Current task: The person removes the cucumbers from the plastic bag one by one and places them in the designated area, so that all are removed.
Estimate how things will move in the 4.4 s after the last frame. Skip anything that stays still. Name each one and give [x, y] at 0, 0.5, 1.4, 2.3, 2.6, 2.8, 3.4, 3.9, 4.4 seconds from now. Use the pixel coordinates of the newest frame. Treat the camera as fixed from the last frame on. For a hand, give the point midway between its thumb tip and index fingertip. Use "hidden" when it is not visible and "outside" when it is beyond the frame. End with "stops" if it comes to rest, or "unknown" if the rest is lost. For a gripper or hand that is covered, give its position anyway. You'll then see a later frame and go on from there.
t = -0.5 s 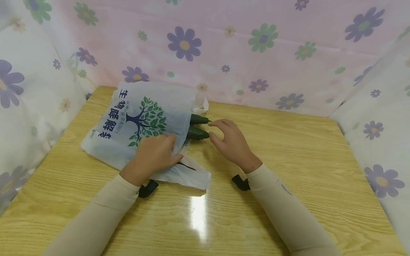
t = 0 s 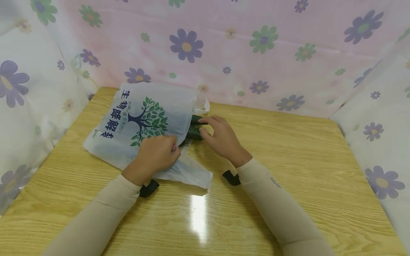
slender dark green cucumber: [193, 132] [193, 132] [193, 132] [177, 133] [178, 133] [178, 133] [179, 133] [182, 134] [188, 135]
left hand: [176, 150] [170, 141] [166, 139] [168, 140] stops
right hand: [203, 125] [193, 123] [188, 133] [186, 134] [187, 137] [187, 136] [192, 137] [201, 140] [212, 142]

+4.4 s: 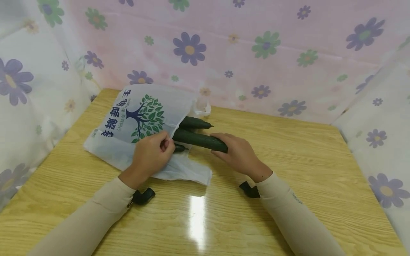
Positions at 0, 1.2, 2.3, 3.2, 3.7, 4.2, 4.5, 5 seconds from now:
slender dark green cucumber: [190, 138] [213, 142] [232, 135] [242, 129] [248, 127] [254, 132] [257, 136] [260, 136]
right hand: [215, 145] [242, 151] [259, 144] [270, 139] [278, 138] [282, 141] [284, 145] [289, 145]

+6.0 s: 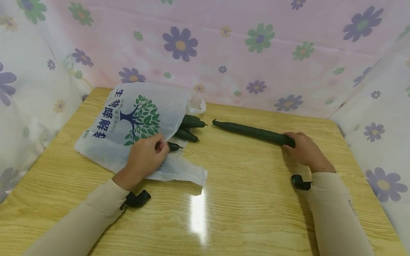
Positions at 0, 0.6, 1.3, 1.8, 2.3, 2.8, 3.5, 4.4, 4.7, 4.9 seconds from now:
right hand: [287, 140] [282, 140] [266, 136] [247, 140] [226, 135] [213, 128] [199, 122] [190, 122] stops

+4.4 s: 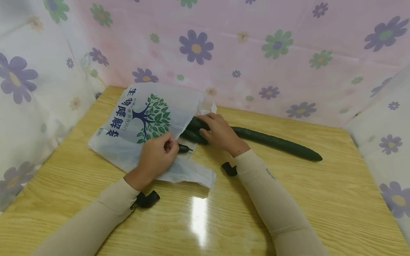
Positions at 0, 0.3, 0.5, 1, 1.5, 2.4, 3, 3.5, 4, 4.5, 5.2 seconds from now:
bumpy dark green cucumber: [197, 124] [196, 125] [195, 125] [195, 125] [193, 128] [195, 124] [199, 125] [203, 125] [205, 125] [207, 127] [217, 131]
right hand: [201, 124] [202, 124] [202, 125] [201, 126] [197, 127] [204, 128] [218, 132] [230, 134] [234, 136] [236, 138] [249, 142]

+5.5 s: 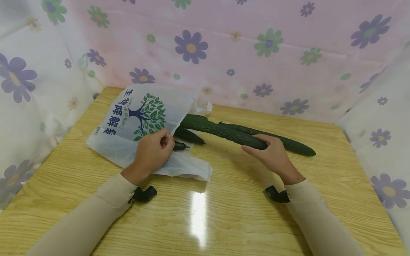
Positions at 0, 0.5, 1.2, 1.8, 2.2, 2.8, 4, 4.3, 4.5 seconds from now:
bumpy dark green cucumber: [218, 129] [231, 129] [245, 129] [252, 130] [255, 132] [258, 134] [261, 137] stops
right hand: [251, 142] [265, 142] [276, 146] [284, 147] [288, 151] [291, 152] [298, 155] stops

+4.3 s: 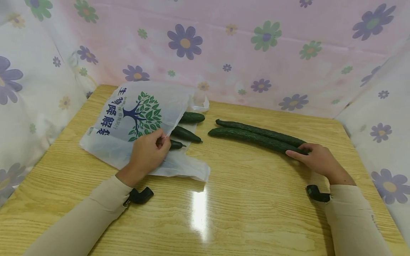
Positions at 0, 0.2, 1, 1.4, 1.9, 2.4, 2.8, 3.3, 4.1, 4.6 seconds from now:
right hand: [297, 152] [297, 152] [297, 152] [284, 142] [254, 132] [227, 122] [210, 120] [194, 125] [186, 133] [188, 134]

